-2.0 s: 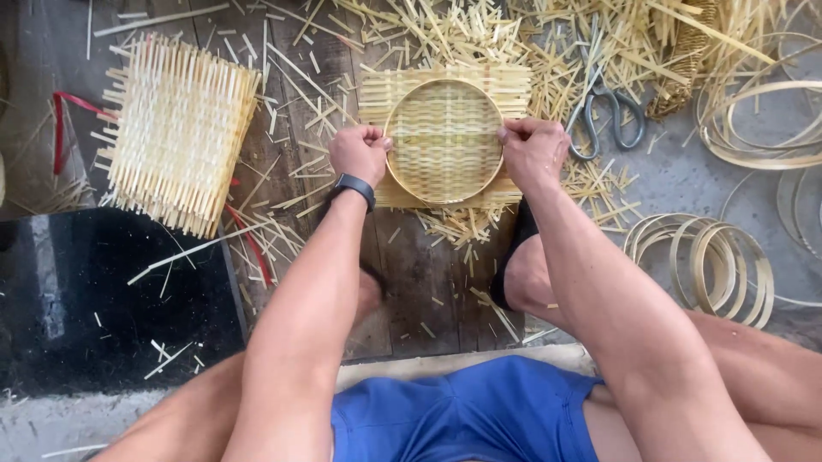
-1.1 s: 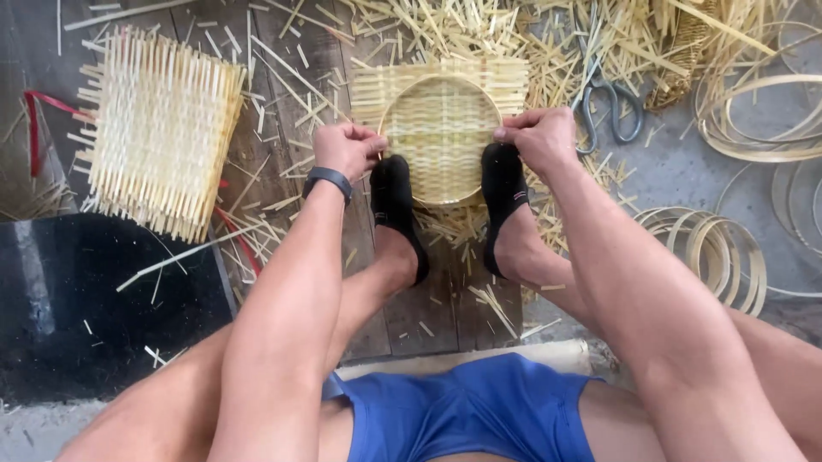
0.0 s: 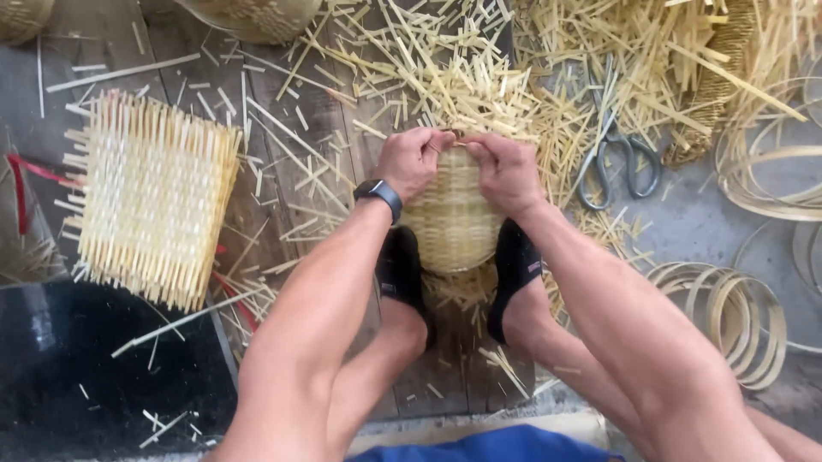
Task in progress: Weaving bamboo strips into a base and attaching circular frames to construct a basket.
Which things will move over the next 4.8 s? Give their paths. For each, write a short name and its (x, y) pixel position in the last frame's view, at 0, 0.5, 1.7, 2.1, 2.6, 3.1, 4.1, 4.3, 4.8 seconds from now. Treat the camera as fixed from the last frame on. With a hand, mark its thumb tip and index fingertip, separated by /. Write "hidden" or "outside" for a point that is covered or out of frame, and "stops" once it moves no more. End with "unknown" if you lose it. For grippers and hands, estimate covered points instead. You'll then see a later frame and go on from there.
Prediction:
woven bamboo mat: (455, 205) (441, 204) (485, 166) (484, 164) (480, 166) (481, 167) (483, 169) (482, 168) (477, 163)
bamboo hoop: (455, 205) (441, 205) (480, 233) (482, 233) (481, 233) (485, 234) (487, 234) (486, 231) (478, 226)
metal scissors: (613, 144) (613, 144) (602, 267) (549, 211) (549, 203) (551, 200) (560, 203) (553, 198) (558, 196)
left hand: (445, 138)/(449, 139) (454, 139)/(439, 142) (498, 262)/(491, 189) (510, 247)/(469, 186) (506, 249)/(472, 185) (503, 261)/(490, 189) (497, 266)/(509, 201) (488, 273)/(514, 210) (494, 262)/(488, 190)
right hand: (471, 148)/(465, 144) (632, 116)/(625, 112) (580, 242)/(592, 260) (562, 232)/(590, 211) (574, 212)/(590, 206) (567, 215)/(588, 206) (574, 215)/(599, 202) (567, 207)/(593, 202) (582, 206)/(594, 199)

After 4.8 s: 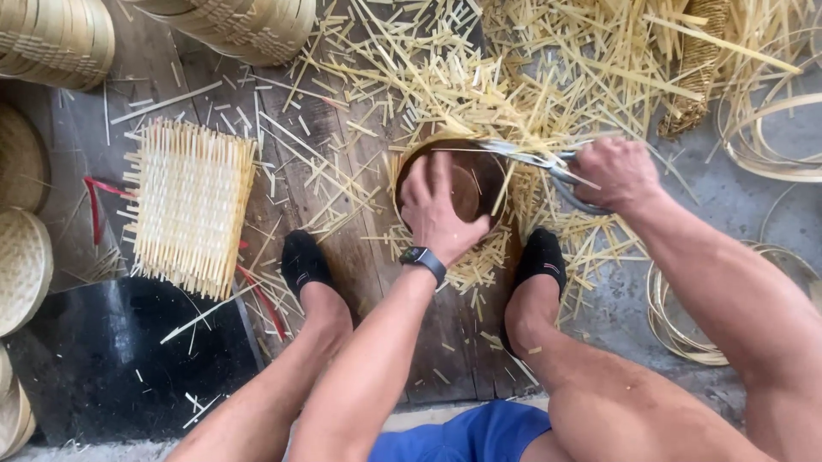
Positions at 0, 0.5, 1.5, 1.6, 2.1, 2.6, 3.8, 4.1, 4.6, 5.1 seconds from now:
bamboo hoop: (451, 191) (454, 191) (458, 198) (455, 201) (452, 203) (449, 204) (462, 213) (469, 214) stops
round dark wooden mold: (452, 191) (455, 191) (460, 198) (457, 201) (455, 203) (445, 202) (464, 215) (471, 219) (474, 218) (471, 209)
metal scissors: (550, 163) (549, 162) (541, 165) (532, 164) (527, 164) (585, 167) (646, 115) (597, 132) stops
left hand: (479, 228)/(460, 158) (485, 212)/(438, 151) (485, 220)/(459, 155) (480, 228)/(471, 159) (457, 243)/(487, 185) (514, 177)/(491, 128) (459, 153)/(453, 153) (491, 162)/(484, 162) (486, 155)/(479, 153) (427, 196)/(418, 191)
right hand: (577, 170)/(593, 163) (568, 173)/(593, 171) (551, 185)/(589, 157) (551, 183)/(584, 159) (554, 178)/(582, 165) (581, 207)/(563, 220) (639, 141)/(657, 143) (531, 207)/(534, 197) (527, 205)/(531, 207) (519, 218)/(523, 214)

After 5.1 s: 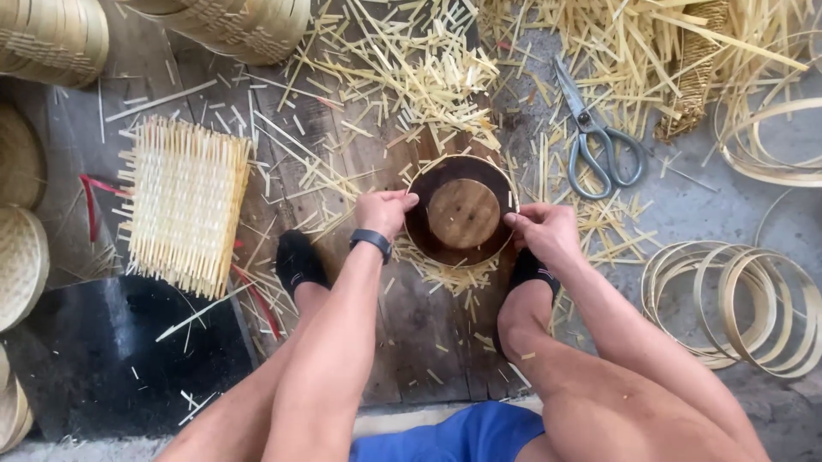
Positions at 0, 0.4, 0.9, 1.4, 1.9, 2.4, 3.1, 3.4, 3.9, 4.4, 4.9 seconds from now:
woven bamboo mat: hidden hidden hidden hidden (429, 203) (449, 148) outside outside outside hidden hidden
bamboo hoop: (460, 210) (462, 209) (453, 185) (471, 196) (429, 203) (448, 148) outside outside outside hidden hidden
round dark wooden mold: (461, 212) (463, 206) (467, 201) (485, 207) (594, 189) (596, 196) (596, 197) (596, 199) (461, 209) (431, 216) (431, 216)
woven bamboo mat: (185, 205) (185, 205) (185, 205) (185, 205) (185, 205) (185, 205) (185, 205) (185, 205) (185, 205) (182, 220) (175, 222)
left hand: (417, 199)/(408, 194) (433, 232)/(438, 227) (436, 220)/(420, 188) (443, 190)/(450, 186) (374, 173)/(377, 181) (418, 214)/(435, 193) (137, 3)/outside (139, 14)/outside (410, 191)/(405, 183) (245, 245)/(217, 240) (227, 247)/(210, 241)
right hand: (508, 219)/(512, 215) (501, 236)/(494, 241) (495, 226)/(524, 184) (483, 233)/(511, 188) (574, 204)/(627, 158) (576, 208)/(625, 165) (579, 213)/(630, 167) (581, 213)/(633, 164) (526, 194)/(496, 192) (513, 215)/(507, 220) (514, 223)/(506, 229)

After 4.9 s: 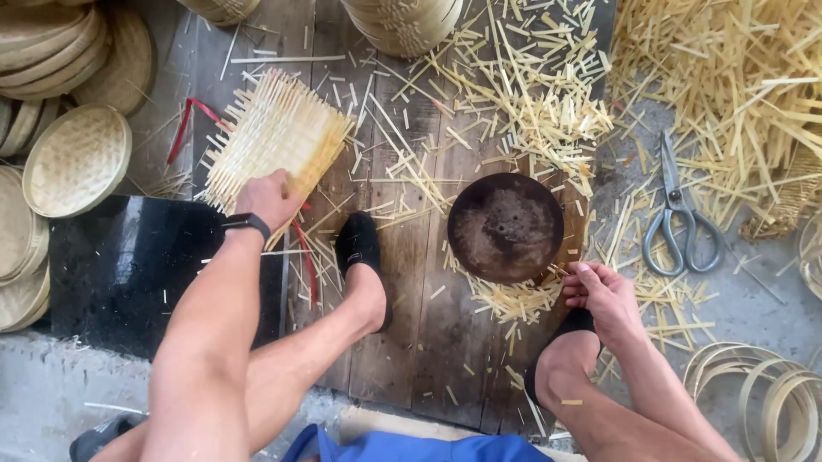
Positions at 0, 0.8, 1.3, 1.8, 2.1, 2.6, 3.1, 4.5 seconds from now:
woven bamboo mat: (276, 151) (523, 228) (506, 220) (526, 220) stops
bamboo hoop: hidden hidden outside outside outside (778, 290) (774, 301) (615, 392)
bamboo hoop: hidden hidden outside outside outside (800, 304) stops
left hand: (296, 193)/(281, 182) (472, 234)/(454, 207) (462, 227)/(449, 209) (480, 195)/(438, 148) (543, 216)/(520, 168) (520, 233)/(505, 195) (516, 229)/(507, 201) (552, 175)/(548, 261)
right hand: (582, 264)/(569, 267) (566, 246)/(573, 230) (794, 255)/outside outside outside (751, 257)/(762, 268) (749, 254)/(743, 259) (586, 273)/(566, 260)

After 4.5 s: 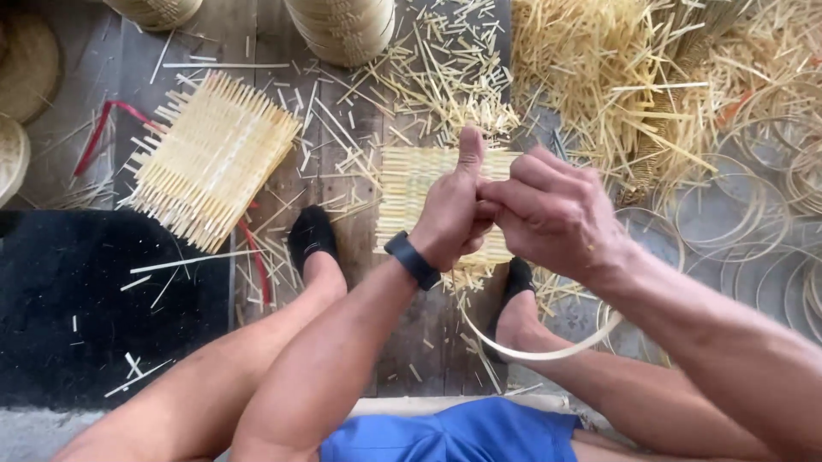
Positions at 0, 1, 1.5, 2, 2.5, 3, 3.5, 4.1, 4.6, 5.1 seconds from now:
woven bamboo mat: (430, 193) (430, 193) (430, 193) (430, 193) (430, 193) (430, 193) (464, 190) (460, 199) (460, 194) (461, 181)
bamboo hoop: (539, 285) (455, 167) (436, 203) (437, 200) (439, 202) (442, 209) (453, 206) (454, 204) (452, 200) (451, 193)
left hand: (465, 129)/(471, 204) (376, 141)/(393, 140) (389, 202)/(383, 191) (390, 198)/(382, 196) (390, 200)/(383, 196) (404, 190)/(397, 184) (441, 160)/(449, 159) (450, 157)/(448, 151) (446, 153)/(446, 149) (438, 152)/(440, 153)
right hand: (502, 205)/(486, 194) (519, 167)/(520, 161) (485, 200)/(489, 181) (486, 193)/(493, 187) (487, 198)/(494, 192) (470, 215)/(482, 187) (414, 255)/(415, 208) (447, 255)/(445, 256) (431, 260)/(447, 254) (421, 235)/(417, 201)

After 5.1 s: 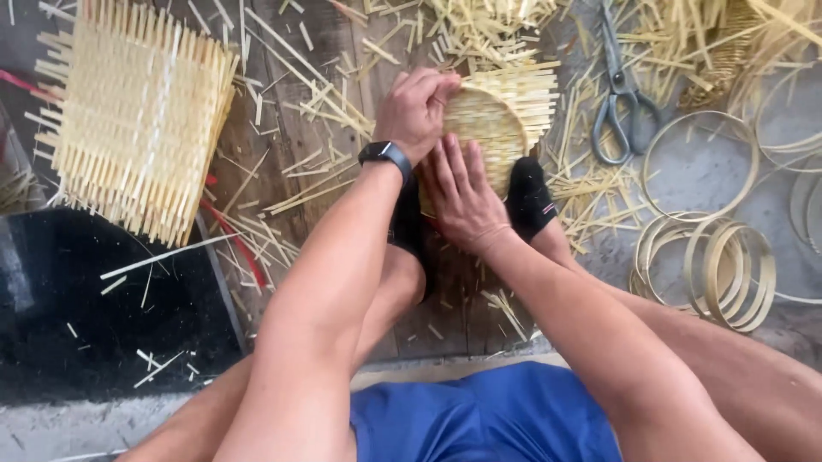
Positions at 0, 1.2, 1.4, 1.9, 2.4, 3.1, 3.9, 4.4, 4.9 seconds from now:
round dark wooden mold: hidden hidden hidden (463, 130) (483, 149) (487, 159) (487, 150) (480, 151) (482, 143)
metal scissors: (619, 92) (619, 92) (619, 92) (618, 101) (604, 148) (560, 132) (552, 124) (560, 123) (563, 119)
woven bamboo mat: (485, 135) (461, 152) (517, 87) (495, 68) (509, 75) (506, 87) (507, 80) (499, 82) (503, 69)
bamboo hoop: (471, 149) (458, 149) (500, 90) (463, 134) (480, 149) (487, 159) (487, 150) (480, 151) (481, 143)
left hand: (453, 85)/(457, 84) (469, 111)/(455, 68) (479, 125)/(474, 99) (499, 145)/(440, 87) (490, 184)/(504, 105) (502, 193)/(504, 109) (511, 181)/(489, 105) (496, 196)/(511, 119) (506, 189)/(498, 99)
right hand: (433, 201)/(426, 158) (635, 32)/(617, 22) (771, 112)/(771, 106) (600, 153)/(634, 129) (591, 165)/(615, 166) (576, 142)/(601, 138) (563, 147)/(598, 129) (571, 138)/(600, 137) (586, 134)/(605, 138)

